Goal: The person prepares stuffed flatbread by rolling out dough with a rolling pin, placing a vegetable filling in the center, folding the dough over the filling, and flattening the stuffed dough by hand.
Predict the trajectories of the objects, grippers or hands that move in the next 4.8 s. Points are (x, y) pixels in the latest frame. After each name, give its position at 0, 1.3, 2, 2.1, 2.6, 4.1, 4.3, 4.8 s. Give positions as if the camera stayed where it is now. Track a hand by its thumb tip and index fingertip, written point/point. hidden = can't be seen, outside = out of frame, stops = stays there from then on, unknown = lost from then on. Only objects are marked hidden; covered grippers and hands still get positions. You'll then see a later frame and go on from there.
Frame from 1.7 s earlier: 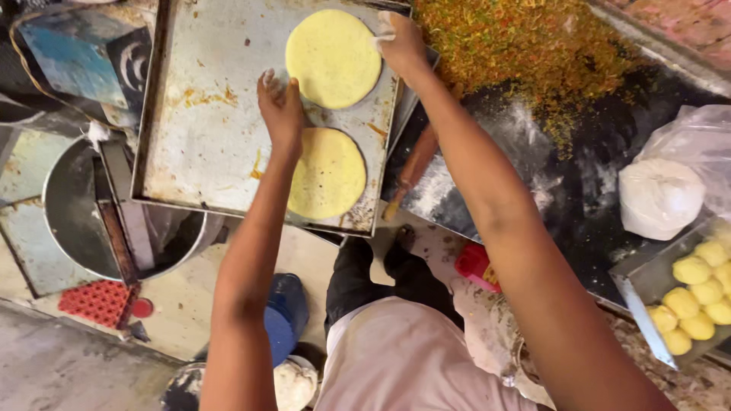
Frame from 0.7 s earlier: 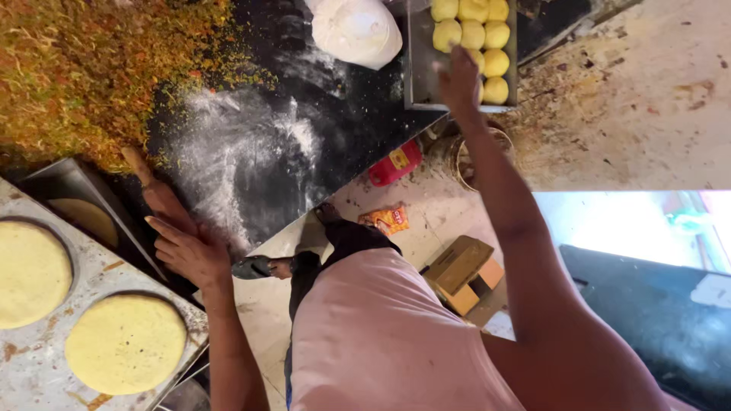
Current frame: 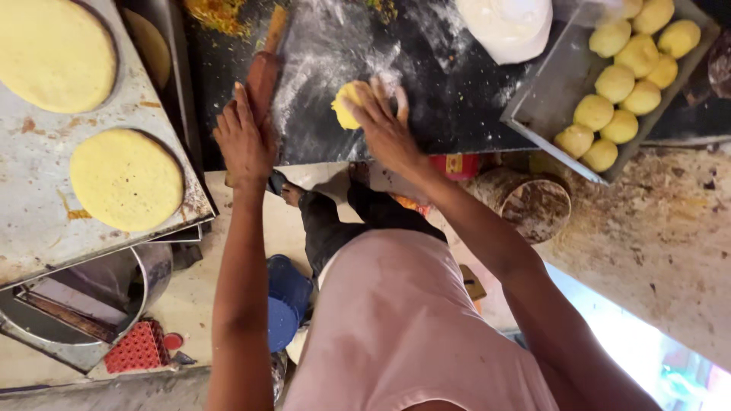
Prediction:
wooden rolling pin: (262, 87) (327, 88) (278, 108) (220, 80) (144, 107) (327, 127) (322, 143) (327, 179)
piece of yellow dough: (354, 104) (324, 85) (310, 101) (301, 104) (329, 64) (301, 93) (293, 98) (292, 104)
left hand: (269, 127)/(236, 89) (302, 69)/(275, 46) (256, 137)/(227, 125) (205, 131)/(184, 133) (117, 167)/(115, 164) (295, 142)/(268, 115) (280, 173)/(267, 147) (286, 210)/(274, 189)
right hand: (378, 123)/(376, 91) (344, 24)/(341, 15) (339, 79)/(354, 56) (304, 87)/(312, 73) (302, 88)/(301, 72) (349, 112)/(352, 110) (323, 70)/(332, 47) (309, 87)/(319, 73)

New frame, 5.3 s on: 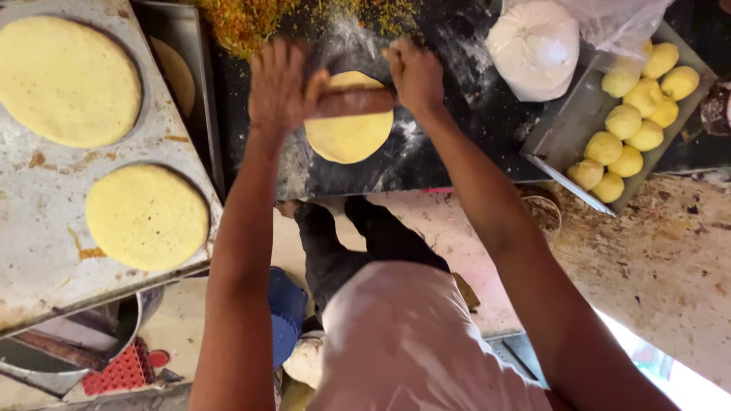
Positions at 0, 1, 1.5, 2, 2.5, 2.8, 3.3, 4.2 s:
wooden rolling pin: (347, 103) (343, 249) (346, 152) (345, 169) (304, 94) (337, 164) (241, 140) (216, 136)
piece of yellow dough: (348, 116) (326, 157) (338, 142) (331, 141) (328, 142) (322, 131) (329, 128) (333, 142)
left hand: (325, 72)/(295, 54) (328, 267)/(312, 240) (323, 157)/(298, 135) (338, 187)/(299, 161) (247, 72)/(223, 71) (324, 178)/(291, 161) (264, 183)/(228, 176) (277, 157)/(286, 138)
right hand: (390, 44)/(393, 50) (336, 130)/(342, 113) (391, 119)/(395, 116) (393, 143)/(395, 143) (320, 25)/(333, 28) (387, 135)/(388, 132) (350, 99)/(358, 89) (367, 188)/(364, 166)

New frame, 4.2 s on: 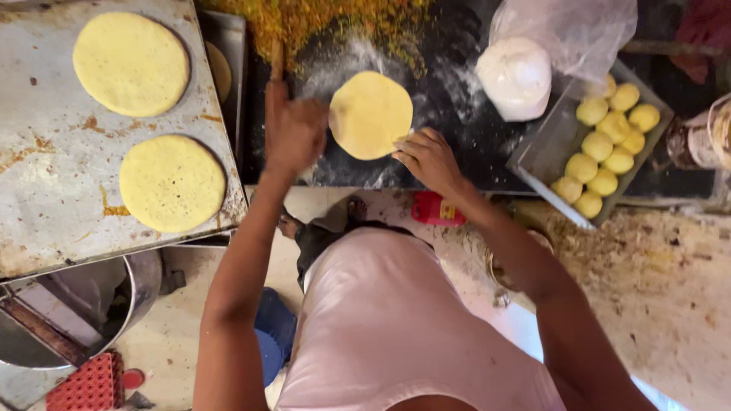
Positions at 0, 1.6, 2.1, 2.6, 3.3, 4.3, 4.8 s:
handful of vegetable filling: hidden outside outside outside outside (421, 32) (369, 123)
left hand: (319, 131)/(329, 118) outside outside outside outside (330, 75)/(325, 53) (323, 82)/(345, 67)
right hand: (391, 160)/(389, 143) outside unknown

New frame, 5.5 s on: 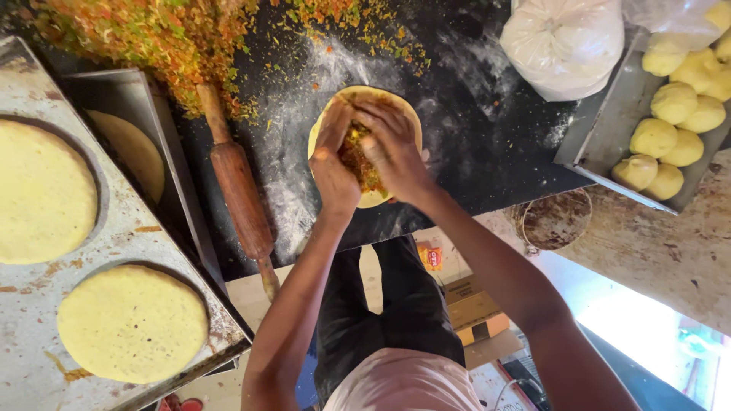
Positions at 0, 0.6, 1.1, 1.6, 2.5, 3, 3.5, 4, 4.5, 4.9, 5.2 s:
piece of yellow dough: (365, 146) (365, 146) (365, 146) (360, 155) (352, 179) (347, 178) (349, 178) (349, 177) (348, 168) (348, 172) (356, 175)
handful of vegetable filling: (363, 151) (368, 135) (368, 135) (358, 146) (349, 169) (346, 169) (348, 167) (344, 162) (342, 160) (348, 180) (353, 178)
left hand: (323, 153)/(348, 111) (291, 12)/outside (321, 157)/(306, 143) (324, 172)/(314, 168) (285, 179)/(282, 174) (339, 173)/(337, 165) (355, 181)/(346, 167) (344, 176)/(338, 167) (341, 170)/(334, 162) (339, 173)/(326, 163) (341, 172)/(341, 157)

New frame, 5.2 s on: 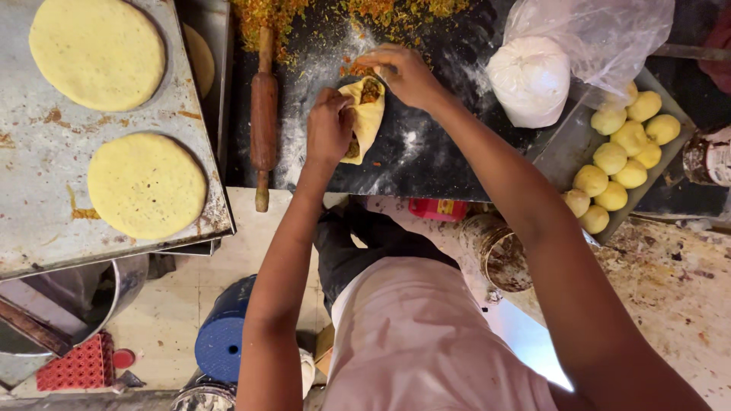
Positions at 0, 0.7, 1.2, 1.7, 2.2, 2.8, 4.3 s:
handful of vegetable filling: (355, 126) (346, 143) (351, 141) (352, 138) (352, 135) (355, 139) (369, 122)
left hand: (348, 111)/(351, 99) (349, 114)/(359, 99) (353, 109)/(357, 97) (352, 104)/(353, 96) (355, 99)/(353, 94) (343, 93)/(363, 58) (349, 136)/(349, 100)
right hand: (375, 75)/(364, 70) (385, 115)/(361, 102) (387, 104)/(379, 90) (374, 111)/(366, 88) (366, 101)/(363, 94) (359, 102)/(361, 97) (367, 108)/(364, 99)

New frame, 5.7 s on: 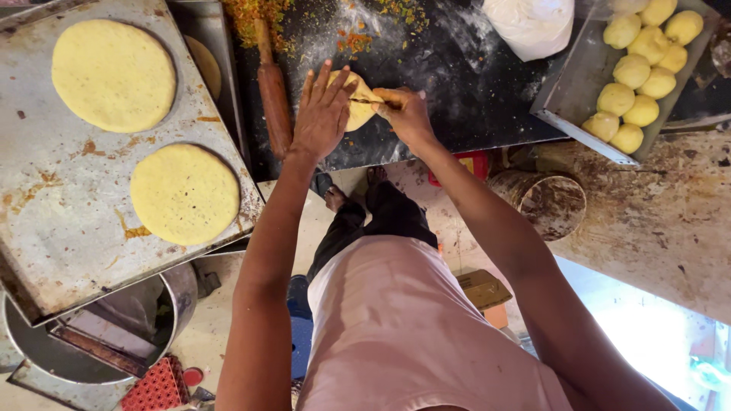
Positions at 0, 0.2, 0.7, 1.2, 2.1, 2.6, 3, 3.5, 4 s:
piece of yellow dough: (348, 100) (345, 102) (342, 104) (337, 105) (340, 109) (329, 110) (285, 101) (271, 133) (348, 104)
left hand: (346, 106)/(353, 83) (347, 106)/(353, 82) (341, 101)/(339, 70) (319, 107)/(288, 75) (319, 124)/(288, 90) (288, 108)/(300, 90) (267, 108)/(277, 87) (246, 137)/(263, 114) (321, 102)/(339, 76)
right hand: (377, 106)/(377, 93) (365, 109)/(365, 93) (351, 102)/(348, 90) (347, 113)/(347, 85) (343, 101)/(355, 84) (353, 77)/(343, 78) (362, 171)/(339, 147) (408, 123)/(379, 95) (532, 48)/(536, 32)

